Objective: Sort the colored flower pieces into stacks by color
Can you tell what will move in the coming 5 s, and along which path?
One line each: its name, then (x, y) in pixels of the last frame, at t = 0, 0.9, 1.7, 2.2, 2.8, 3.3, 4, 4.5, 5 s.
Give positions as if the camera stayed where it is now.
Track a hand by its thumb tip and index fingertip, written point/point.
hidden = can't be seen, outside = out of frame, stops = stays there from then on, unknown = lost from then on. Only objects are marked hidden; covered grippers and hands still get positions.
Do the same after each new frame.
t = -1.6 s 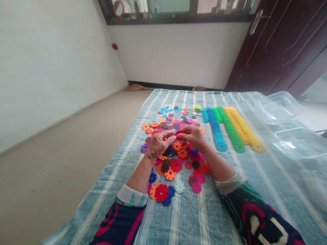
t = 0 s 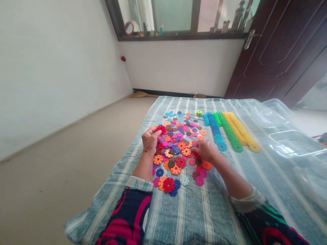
small stack of red flower pieces: (160, 130) (153, 129) (159, 131) (158, 131) (157, 131) (170, 133) (194, 145) (194, 145) (191, 143)
left hand: (162, 131)/(160, 129) (153, 130)/(152, 128) (160, 132)/(158, 128) (158, 133)/(156, 128) (158, 132)/(156, 129) (171, 135)/(170, 130) (192, 147)/(192, 142) (193, 147)/(193, 142) (189, 145)/(189, 140)
right hand: (192, 148)/(197, 149) (195, 155)/(198, 153) (194, 154)/(198, 152) (194, 154)/(198, 153) (195, 154)/(198, 153) (197, 143)/(199, 147) (196, 141)/(197, 145) (196, 141)/(198, 145) (194, 143)/(194, 141)

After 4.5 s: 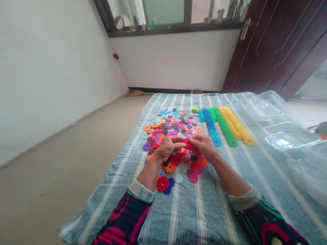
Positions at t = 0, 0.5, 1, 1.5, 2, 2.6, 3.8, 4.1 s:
small stack of red flower pieces: (187, 144) (184, 142) (185, 145) (184, 144) (184, 142) (193, 112) stops
left hand: (186, 145)/(186, 140) (183, 144)/(183, 138) (185, 145)/(185, 142) (185, 145)/(185, 141) (182, 142)/(183, 140) (168, 134)/(169, 135) (170, 137)/(172, 138) (170, 137)/(172, 138)
right hand: (188, 139)/(191, 143) (187, 141)/(187, 139) (184, 148)/(181, 143) (183, 148)/(182, 142) (185, 144)/(185, 142) (193, 115)/(196, 115) (193, 113)/(197, 111) (200, 111)/(201, 110)

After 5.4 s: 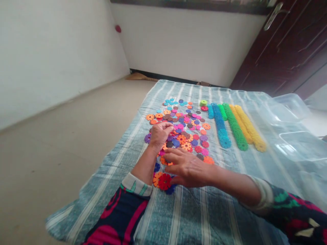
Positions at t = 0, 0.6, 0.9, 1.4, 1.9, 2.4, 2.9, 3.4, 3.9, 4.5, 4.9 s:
large red flower piece: (165, 182) (166, 174) (201, 113) (202, 108) stops
large dark blue flower piece: (171, 189) (171, 189) (171, 189) (171, 189) (171, 189) (172, 180) (173, 172) (175, 164) stops
large orange flower piece: (157, 180) (157, 180) (157, 180) (157, 180) (157, 180) (157, 180) (159, 172) (163, 160) stops
left hand: (175, 127)/(175, 127) (173, 126)/(172, 125) (174, 127)/(174, 126) (174, 127)/(174, 127) (173, 126)/(172, 125) (162, 122)/(161, 122) (159, 121)/(159, 121) (160, 121)/(160, 122) (163, 122)/(163, 123) (164, 122)/(164, 122) (166, 122)/(165, 122)
right hand: (169, 183)/(168, 174) (166, 182)/(167, 169) (197, 117)/(201, 116) (200, 108)/(206, 107) (180, 148)/(178, 143) (166, 193)/(163, 177) (158, 187)/(154, 181) (173, 174)/(171, 159) (181, 165)/(180, 151) (177, 162)/(180, 153) (176, 155)/(181, 155)

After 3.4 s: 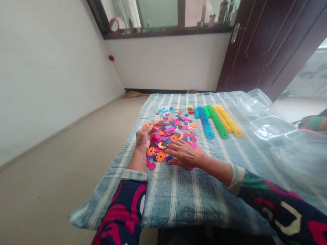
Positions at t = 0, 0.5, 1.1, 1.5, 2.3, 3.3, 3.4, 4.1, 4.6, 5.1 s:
large red flower piece: (172, 152) (173, 151) (174, 151) (171, 148) (189, 112) stops
left hand: (153, 127)/(154, 127) (155, 127)/(156, 128) (157, 127)/(157, 128) (158, 127)/(158, 127) (160, 127)/(160, 128) (160, 127)/(160, 128) (160, 127)/(160, 129) (161, 128)/(161, 129) (162, 129)/(163, 130) (164, 126)/(164, 128)
right hand: (168, 166)/(166, 155) (174, 159)/(173, 148) (172, 158)/(173, 151) (170, 152)/(174, 151) (189, 109)/(191, 111) (190, 110)/(191, 111) (189, 112)/(190, 114) (177, 139)/(179, 141) (189, 148)/(186, 149) (188, 148)/(186, 149)

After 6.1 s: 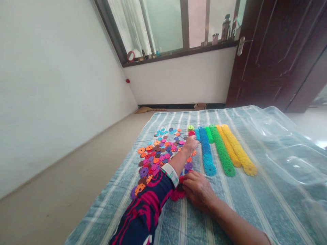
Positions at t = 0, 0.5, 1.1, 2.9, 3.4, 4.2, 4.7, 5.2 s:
right hand: (183, 185)/(180, 188) (186, 183)/(184, 188) (192, 180)/(192, 187) (191, 180)/(191, 185) (191, 180)/(192, 186) stops

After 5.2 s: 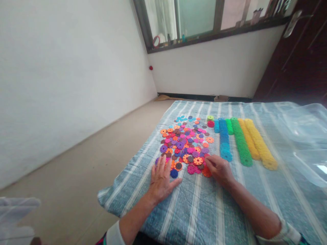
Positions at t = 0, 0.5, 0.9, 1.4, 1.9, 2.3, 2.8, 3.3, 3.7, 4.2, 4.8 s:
left hand: (179, 179)/(172, 159) (186, 169)/(178, 154) (185, 159)/(181, 147) (207, 176)/(205, 161) (211, 171)/(212, 163) (199, 161)/(200, 157) (198, 159)/(199, 156) (198, 159)/(198, 156) (196, 158)/(198, 155) (196, 158)/(197, 158) (195, 160)/(197, 160)
right hand: (206, 160)/(205, 165) (206, 159)/(205, 165) (205, 159)/(205, 164) (209, 156)/(206, 156) (209, 157)/(206, 155) (210, 156)/(206, 155) (208, 157)/(204, 158) (208, 158)/(204, 159) (206, 158)/(202, 159) (205, 159)/(202, 160) (206, 160)/(203, 163)

